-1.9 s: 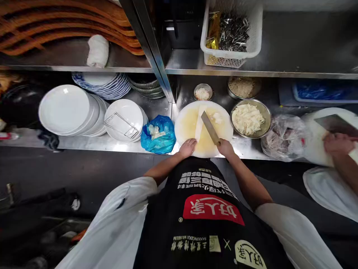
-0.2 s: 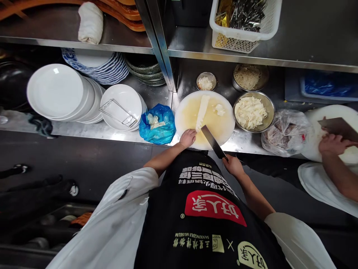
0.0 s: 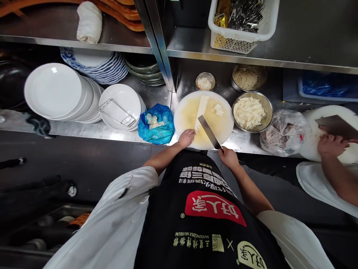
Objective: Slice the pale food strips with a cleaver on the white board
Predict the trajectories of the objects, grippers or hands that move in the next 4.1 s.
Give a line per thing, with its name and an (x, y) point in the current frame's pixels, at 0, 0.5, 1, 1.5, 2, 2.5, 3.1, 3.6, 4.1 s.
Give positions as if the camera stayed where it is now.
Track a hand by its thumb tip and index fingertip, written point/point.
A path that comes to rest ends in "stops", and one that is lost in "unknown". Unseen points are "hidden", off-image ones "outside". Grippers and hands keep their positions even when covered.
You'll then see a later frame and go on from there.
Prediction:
steel cleaver: (210, 133) (210, 122) (208, 120) (211, 108) (214, 92) (219, 130) (212, 129) (228, 131) (250, 127)
long pale food strip: (201, 112) (199, 116) (200, 113) (200, 111) (200, 111) (199, 113) (200, 119) (234, 109) hidden
left hand: (193, 137)/(197, 134) (192, 137)/(197, 133) (193, 137)/(197, 134) (193, 137)/(197, 133) (193, 137)/(197, 134) (204, 102)/(206, 96) (200, 122)/(202, 116) (234, 110)/(234, 103) (219, 112)/(221, 111)
right hand: (219, 150)/(220, 151) (218, 141)/(219, 140) (220, 132)/(220, 134) (222, 120)/(222, 122) (220, 111)/(221, 112) (226, 145)/(227, 150) (214, 142)/(217, 147) (225, 136)/(227, 141) (249, 135)/(250, 139)

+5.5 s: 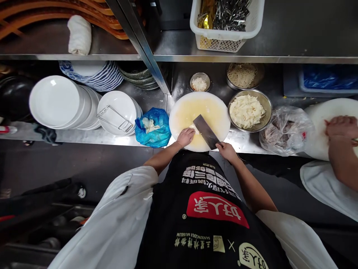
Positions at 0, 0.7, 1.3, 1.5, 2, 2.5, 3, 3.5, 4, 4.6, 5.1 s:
steel cleaver: (207, 132) (213, 126) (215, 130) (215, 130) (209, 135) (221, 130) (209, 134) (209, 140) (205, 138) (202, 134) (205, 130)
left hand: (191, 137)/(197, 133) (193, 135)/(196, 134) (198, 125)/(197, 125) (193, 129)/(191, 127) (192, 135)/(194, 134) (192, 135)/(195, 133) (190, 133)/(193, 132) (190, 133)/(193, 133) stops
right hand: (218, 145)/(221, 150) (223, 138)/(224, 142) (223, 143)/(223, 148) (223, 143)/(223, 149) (216, 147)/(219, 153) (228, 145)/(228, 149) (219, 152)/(220, 152) (217, 155)/(219, 157) (213, 157)/(215, 158) (209, 153)/(211, 153) (213, 148)/(214, 149)

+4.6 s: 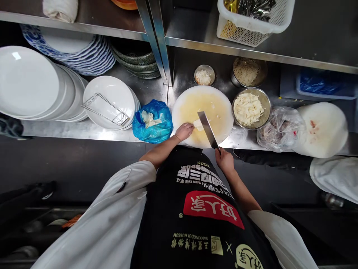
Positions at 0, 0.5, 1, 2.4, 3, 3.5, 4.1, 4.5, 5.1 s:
steel cleaver: (208, 131) (211, 127) (216, 136) (209, 132) (208, 131) (218, 129) (224, 127) (212, 117) (208, 114)
small pale food piece: (198, 125) (199, 124) (207, 125) hidden hidden hidden hidden hidden hidden
long pale food strip: hidden hidden hidden (151, 120) (148, 114) (184, 122) (201, 114) (197, 117) (197, 118)
left hand: (192, 130)/(196, 129) (192, 130)/(195, 129) (208, 126)/(206, 119) (152, 114)/(151, 116) (145, 101)/(147, 100) (207, 109)/(208, 109) (185, 124)/(188, 119) (186, 125)/(190, 119) (183, 133)/(186, 123)
right hand: (216, 150)/(217, 150) (219, 145)/(219, 146) (219, 149)/(221, 154) (217, 147)/(218, 148) (216, 146)/(217, 147) (222, 145)/(221, 147) (227, 145)/(227, 148) (215, 133)/(213, 135) (213, 130)/(212, 131)

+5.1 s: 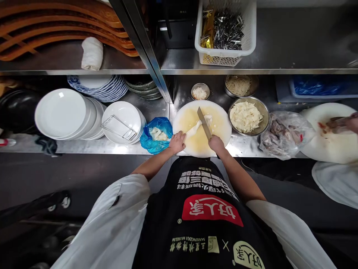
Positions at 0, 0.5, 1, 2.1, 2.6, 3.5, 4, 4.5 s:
steel cleaver: (205, 125) (215, 130) (217, 131) (217, 131) (206, 139) (196, 140) (200, 144) (213, 150)
long pale food strip: (195, 129) (198, 127) hidden (193, 121) stops
left hand: (183, 143)/(186, 134) (186, 130)/(187, 132) unknown
right hand: (211, 139)/(211, 140) (221, 144)/(220, 146) (222, 146)/(220, 147) (222, 146)/(221, 147) (219, 150)/(221, 151) (206, 146)/(213, 149) (208, 149)/(215, 152) (226, 155)/(233, 160)

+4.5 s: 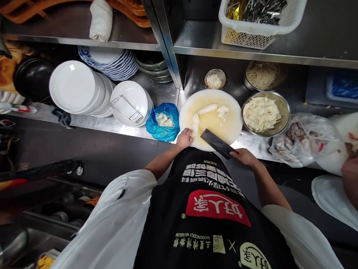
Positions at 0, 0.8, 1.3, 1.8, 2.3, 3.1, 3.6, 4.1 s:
steel cleaver: (218, 144) (223, 141) (220, 136) (199, 136) (213, 120) (219, 109) (203, 128) (220, 112)
long pale food strip: (200, 114) (202, 112) (200, 113) (201, 119) (198, 124) (200, 121) (194, 126) (195, 123)
left hand: (190, 137)/(192, 134) (204, 103)/(206, 99) (192, 136)/(194, 136) (188, 142)/(191, 141) (187, 141)/(189, 141) (185, 144)/(187, 145) (178, 143)/(180, 145) (176, 143)/(178, 145)
right hand: (230, 152)/(236, 158) (230, 154)/(234, 161) (228, 149)/(231, 155) (210, 143)/(216, 147) (222, 132)/(225, 137) (228, 120)/(231, 124) (214, 136)/(217, 141) (229, 123)/(231, 127)

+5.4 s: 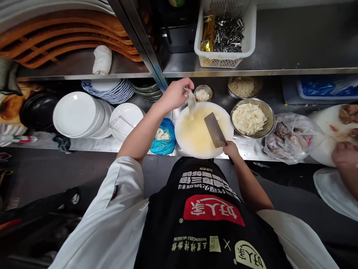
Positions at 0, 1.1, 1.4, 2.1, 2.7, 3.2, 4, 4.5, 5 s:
steel cleaver: (216, 131) (205, 119) (206, 121) (205, 129) (207, 139) (208, 146) (209, 157) (212, 157) (207, 140)
long pale food strip: (191, 103) (195, 129) (195, 129) (194, 130) (195, 130) (195, 129) (195, 127) stops
left hand: (186, 93)/(191, 90) (196, 153)/(199, 152) (196, 153)/(199, 152) stops
right hand: (222, 143)/(222, 147) (213, 135)/(213, 135) (215, 136)/(215, 137) (217, 143)/(217, 144) (219, 151)/(220, 153) (222, 160)/(223, 162) (223, 171)/(225, 173) (225, 171)/(227, 173) (220, 156)/(222, 156)

